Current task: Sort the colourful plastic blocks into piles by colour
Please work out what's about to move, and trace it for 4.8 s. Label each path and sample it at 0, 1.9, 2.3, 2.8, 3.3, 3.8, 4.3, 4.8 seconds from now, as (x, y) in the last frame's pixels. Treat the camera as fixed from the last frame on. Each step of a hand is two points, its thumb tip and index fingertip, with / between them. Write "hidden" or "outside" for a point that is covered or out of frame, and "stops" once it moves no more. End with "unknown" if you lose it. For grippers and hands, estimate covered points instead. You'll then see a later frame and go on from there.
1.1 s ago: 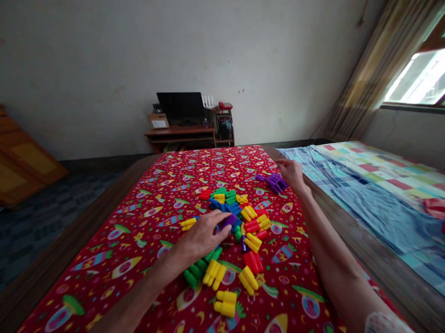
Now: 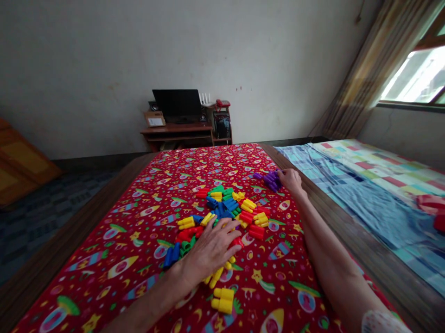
purple block: (238, 228) hidden (221, 228) (246, 172) (257, 176) stops
green block: hidden hidden hidden hidden hidden hidden (211, 190) (192, 193)
left hand: (239, 246)/(243, 236) (229, 231)/(235, 229) (220, 219)/(226, 209) (214, 206)/(219, 198) (217, 210)/(226, 211) (217, 212)/(226, 211) (196, 199)/(202, 192) (178, 197)/(186, 189)
right hand: (279, 172)/(279, 176) (232, 199)/(229, 203) (230, 203)/(225, 205) (248, 178)/(248, 180) (284, 181)/(283, 179) (262, 172)/(264, 180) (227, 192)/(218, 192) (198, 194)/(196, 199)

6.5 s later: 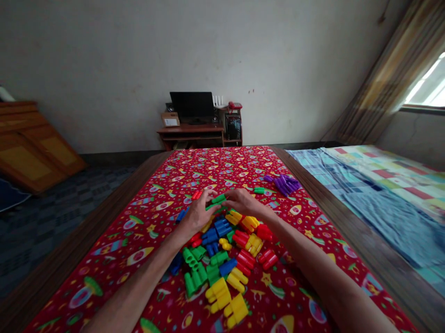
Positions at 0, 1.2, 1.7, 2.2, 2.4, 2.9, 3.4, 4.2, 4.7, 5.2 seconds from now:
purple block: (268, 179) (274, 165) (272, 179) hidden hidden hidden hidden hidden hidden hidden
green block: (218, 200) (249, 193) (249, 193) (249, 193) (249, 193) (249, 193) (249, 193) hidden hidden hidden
green block: hidden (214, 212) (214, 212) (214, 212) (214, 211) (213, 206) (222, 215) (248, 193) stops
green block: hidden (232, 209) (232, 209) (232, 209) (232, 209) (232, 209) (232, 209) (232, 209) (233, 209) (265, 191)
left hand: (220, 205)/(218, 195) (219, 206)/(222, 206) (219, 207)/(222, 208) (219, 207)/(222, 208) (219, 207)/(222, 208) (222, 206)/(219, 195) (233, 217)/(226, 197) (221, 227)/(225, 222) (228, 225)/(235, 222) (234, 233)/(236, 222)
right hand: (224, 202)/(224, 205) (275, 168)/(274, 170) (273, 176)/(274, 176) (270, 173)/(269, 175) (272, 173)/(270, 175) (237, 189)/(241, 197) (228, 215)/(227, 217) (249, 192)/(246, 190) (235, 214)/(230, 216) (270, 191)/(269, 196)

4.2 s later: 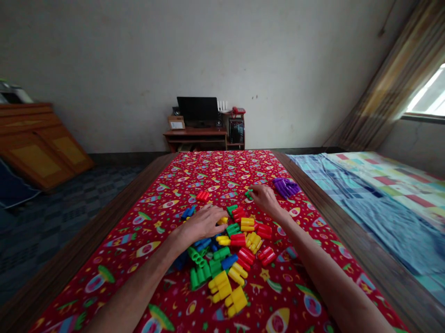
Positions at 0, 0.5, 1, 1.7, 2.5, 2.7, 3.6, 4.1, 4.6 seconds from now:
green block: (232, 210) (235, 209) (265, 193) hidden hidden hidden hidden hidden hidden
green block: (233, 228) (235, 229) (237, 229) (230, 207) (261, 198) stops
green block: (221, 253) (221, 253) (221, 253) (221, 253) (221, 253) (221, 253) (221, 253) (218, 251) (216, 240)
left hand: (223, 225)/(227, 220) (230, 223)/(237, 221) (235, 231)/(237, 221) (232, 209)/(230, 202) (228, 230)/(238, 222) (223, 222)/(230, 214) (194, 210)/(197, 201) (202, 213)/(206, 207) (200, 245)/(209, 234)
right hand: (250, 193)/(247, 192) (236, 214)/(231, 215) (270, 193)/(269, 198) (237, 204)/(233, 206) (261, 184)/(260, 191) (254, 192)/(253, 198) (236, 224)/(232, 227) (220, 269)/(211, 257) (220, 245)/(215, 246)

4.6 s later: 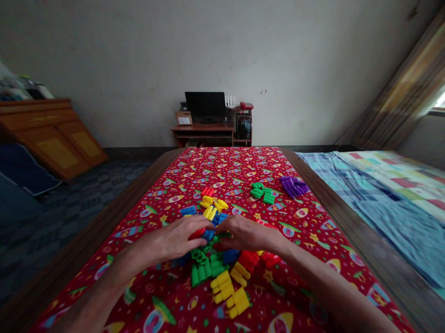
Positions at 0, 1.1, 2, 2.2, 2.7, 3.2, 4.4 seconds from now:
green block: (220, 238) (219, 216) (263, 189) hidden hidden hidden hidden
green block: (200, 256) (208, 243) (218, 222) (219, 221) (266, 195) hidden hidden
green block: (200, 272) (200, 272) (200, 272) (200, 272) (200, 272) (200, 272) (212, 216)
left hand: (203, 241)/(213, 231) (219, 222)/(219, 208) (216, 226)/(216, 221) (218, 228)/(220, 222) (219, 274)/(224, 251) (206, 250)/(214, 243) (210, 218)/(208, 220)
right hand: (223, 242)/(218, 243) (227, 218)/(222, 218) (264, 181)/(262, 189) (227, 215)/(222, 214) (267, 195)/(266, 198) (238, 212)/(241, 219) (217, 227)/(218, 219)

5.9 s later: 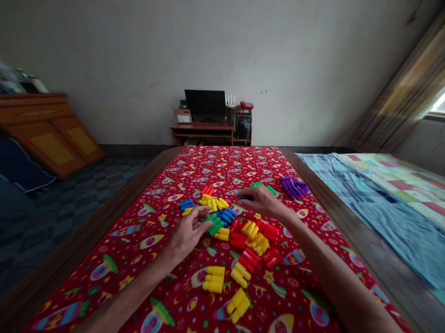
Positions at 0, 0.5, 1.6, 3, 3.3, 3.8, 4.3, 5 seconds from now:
green block: (215, 224) (232, 199) (255, 190) hidden hidden hidden hidden hidden
yellow blocks: (259, 242) (259, 242) (259, 242) (221, 220) (230, 215) (304, 210) (304, 212) (309, 220)
left hand: (212, 221)/(210, 211) (214, 222)/(213, 213) (238, 274)/(252, 261) (189, 190)/(192, 181) (204, 186)/(210, 187) (203, 188)/(209, 192) (203, 188)/(208, 192) (199, 186)/(209, 192)
right hand: (237, 202)/(234, 203) (237, 199)/(238, 206) (249, 204)/(248, 206) (220, 227)/(219, 222) (228, 221)/(226, 214) (304, 213)/(302, 208) (302, 210)/(300, 209) (227, 202)/(223, 197)

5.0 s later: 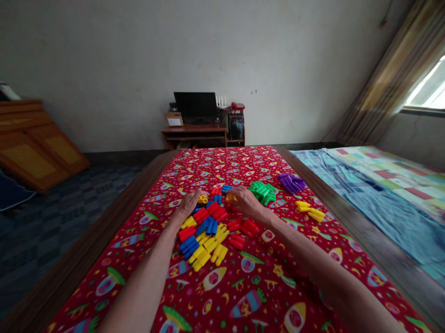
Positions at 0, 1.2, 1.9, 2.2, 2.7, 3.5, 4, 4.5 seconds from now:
yellow block: (231, 197) (304, 206) hidden hidden hidden hidden hidden hidden
yellow block: (202, 199) (205, 197) (300, 191) (304, 207) hidden hidden hidden hidden
yellow block: hidden hidden (201, 199) (201, 199) (251, 208) (303, 202) stops
yellow block: (221, 232) (221, 232) (221, 232) (221, 232) (221, 232) (221, 232) (218, 234) (238, 218)
left hand: (200, 189)/(210, 194) (201, 193)/(204, 184) (207, 201)/(211, 192) (205, 203)/(206, 196) (252, 208)/(246, 212) (208, 207)/(209, 203) (203, 209)/(206, 208) (206, 206)/(207, 206)
right hand: (230, 202)/(226, 198) (229, 203)/(223, 201) (295, 190)/(291, 190) (310, 196)/(306, 200) (263, 214)/(254, 199) (309, 199)/(308, 194) (220, 243)/(215, 239) (251, 221)/(246, 219)

